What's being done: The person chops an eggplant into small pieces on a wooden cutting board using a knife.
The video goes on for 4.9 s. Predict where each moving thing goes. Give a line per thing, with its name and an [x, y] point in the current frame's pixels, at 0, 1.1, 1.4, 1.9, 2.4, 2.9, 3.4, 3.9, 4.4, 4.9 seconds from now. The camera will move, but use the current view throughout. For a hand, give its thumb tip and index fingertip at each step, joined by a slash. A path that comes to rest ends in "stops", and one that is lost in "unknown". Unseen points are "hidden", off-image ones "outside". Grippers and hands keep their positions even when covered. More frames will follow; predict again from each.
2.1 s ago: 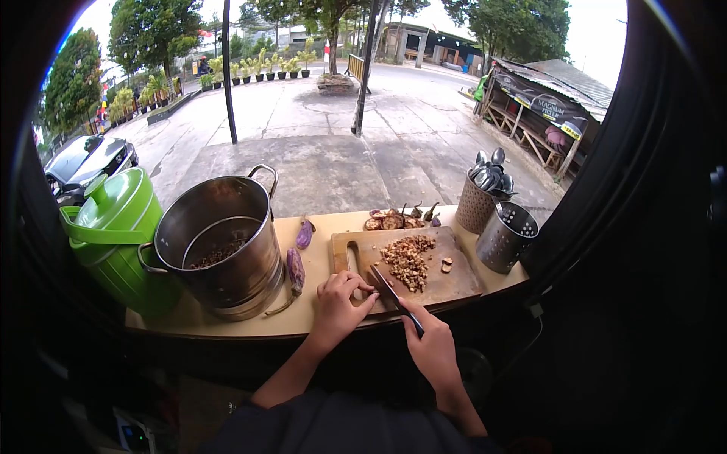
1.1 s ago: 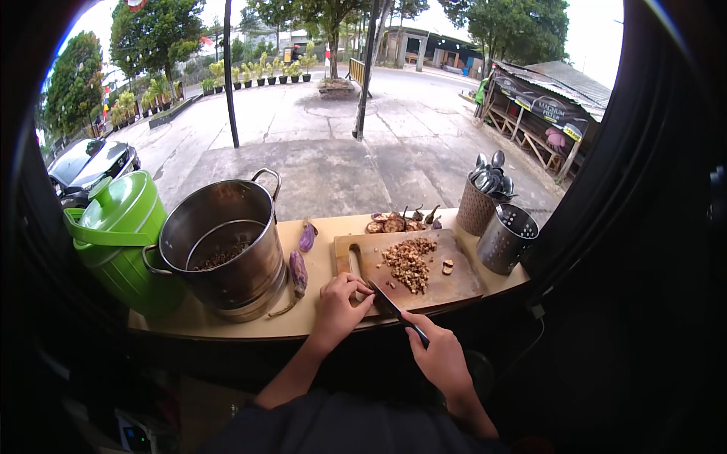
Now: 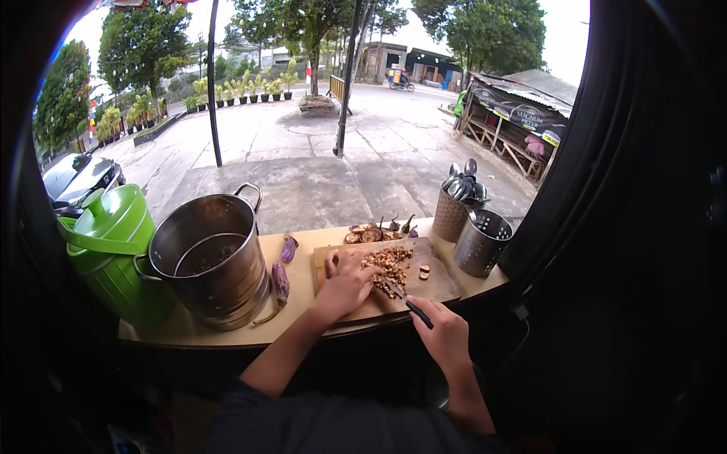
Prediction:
black-handled kitchen knife: [407, 302] [459, 300] [473, 311] [478, 313] [470, 305] [399, 295] [414, 283] [411, 293] [424, 292] [404, 306]
pair of round eggplant slices: [424, 272] [424, 272] [424, 272] [423, 274] [425, 256] [367, 265] [368, 285] [369, 285] [367, 286] [362, 289]
left hand: [369, 286]/[379, 275] [367, 275]/[370, 267] [391, 272]/[393, 265] [421, 281]/[419, 274] [423, 259]/[419, 256] [362, 267]/[364, 261] [365, 285]/[362, 281] [370, 294]/[367, 281] [362, 286]/[361, 277] [365, 290]/[360, 287]
right hand: [413, 314]/[412, 296] [470, 318]/[474, 304] [480, 331]/[485, 318] [485, 332]/[490, 319] [476, 326]/[480, 313] [414, 304]/[414, 293] [428, 295]/[428, 283] [424, 308]/[425, 294] [435, 305]/[437, 293] [419, 325]/[415, 308]

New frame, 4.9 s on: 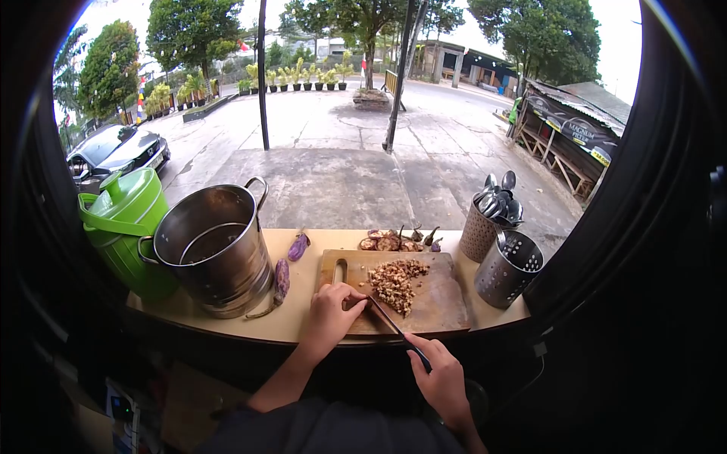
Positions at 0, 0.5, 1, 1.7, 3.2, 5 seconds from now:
black-handled kitchen knife: [399, 331] [393, 329] [385, 319] [393, 333] [389, 331] [416, 345]
right hand: [411, 355]/[410, 336] [402, 351]/[401, 333] [393, 341]/[394, 325] [403, 352]/[404, 336] [399, 352]/[399, 334] [427, 365]/[429, 348]

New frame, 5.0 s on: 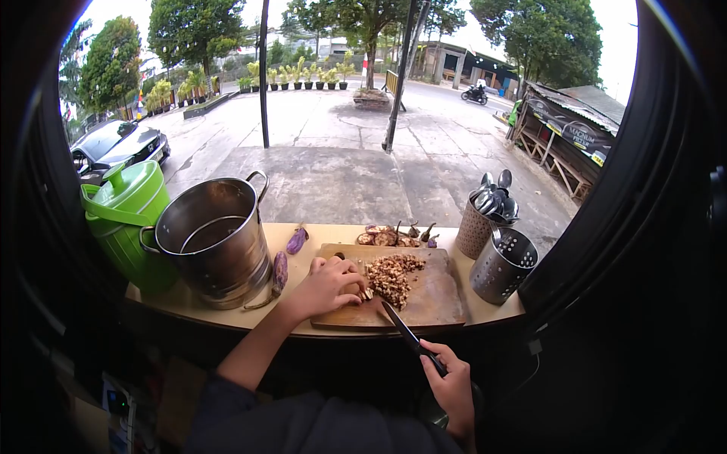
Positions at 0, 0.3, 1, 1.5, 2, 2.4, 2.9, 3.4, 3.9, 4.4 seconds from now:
black-handled kitchen knife: [411, 337] [411, 338] [391, 333] [384, 332] [389, 331] [386, 330] [378, 327] [385, 330] [380, 329] [388, 333]
pair of round eggplant slices: [366, 294] [366, 294] [359, 299] [355, 305] stops
left hand: [357, 302]/[360, 289] [358, 301]/[362, 288] [355, 311]/[351, 299] [354, 309]/[350, 305] [355, 309]/[349, 304] stops
right hand: [422, 358]/[424, 340] [420, 358]/[422, 341] [400, 353]/[402, 335] [393, 353]/[392, 335] [399, 347]/[400, 332] [396, 348]/[396, 330] [389, 348]/[390, 331] [395, 346]/[395, 330] [390, 349]/[391, 332] [399, 350]/[399, 335]

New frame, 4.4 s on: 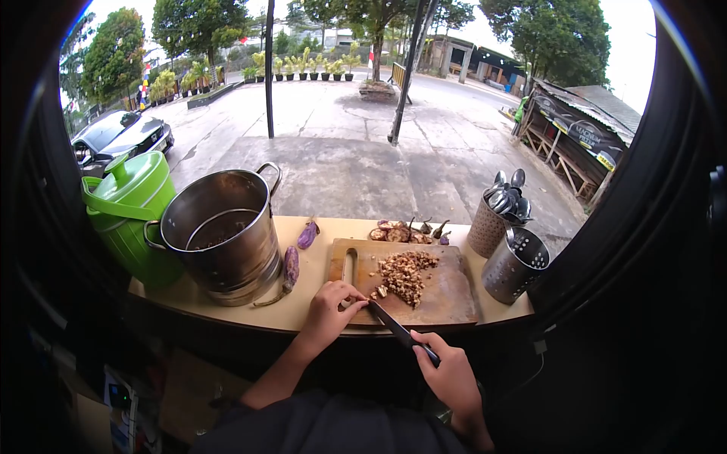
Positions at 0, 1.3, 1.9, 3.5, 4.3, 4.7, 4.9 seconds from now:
black-handled kitchen knife: [403, 333] [411, 331] [410, 322] [389, 331] stops
pair of round eggplant slices: [365, 301] [375, 297] [378, 284] [369, 298] stops
left hand: [363, 304]/[359, 299] [377, 291]/[378, 284] [375, 289]/[375, 282] [367, 302]/[365, 296] stops
right hand: [415, 350]/[415, 334] [422, 351]/[423, 334] [418, 340]/[421, 324] [393, 352]/[398, 335] stops

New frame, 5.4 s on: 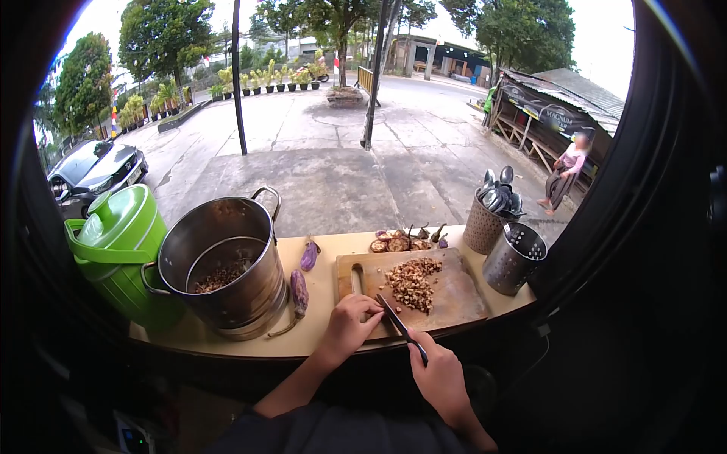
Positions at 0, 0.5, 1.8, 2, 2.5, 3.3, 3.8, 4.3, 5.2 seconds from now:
black-handled kitchen knife: [404, 329] [410, 333] [410, 340] [407, 337] [412, 336] [436, 335] [412, 349] [432, 318] [445, 326]
left hand: [381, 315]/[378, 310] [380, 314]/[376, 304] [377, 314]/[372, 312] [377, 314]/[372, 312] [379, 314]/[372, 310] [389, 317]/[407, 303] [378, 284]/[393, 273] [383, 294]/[396, 284] [388, 299]/[398, 287]
right hand: [410, 346]/[411, 331] [420, 349]/[422, 335] [419, 356]/[419, 340] [417, 354]/[417, 340] [421, 353]/[425, 338] [442, 351]/[450, 337] [419, 362]/[426, 347] [438, 331]/[445, 319] [449, 343]/[456, 333]

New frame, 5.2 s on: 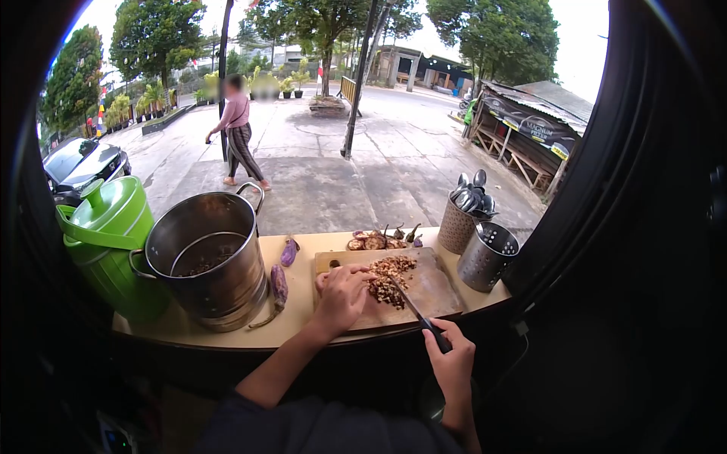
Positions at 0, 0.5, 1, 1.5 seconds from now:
black-handled kitchen knife: [420, 317] [430, 310] [381, 319] [457, 280]
left hand: [364, 292]/[374, 281] [360, 289]/[362, 290] [329, 288]/[325, 278] [346, 309]/[335, 290]
right hand: [425, 333]/[431, 323] [436, 331]/[440, 323] [391, 335]/[394, 317] [456, 299]/[463, 299]

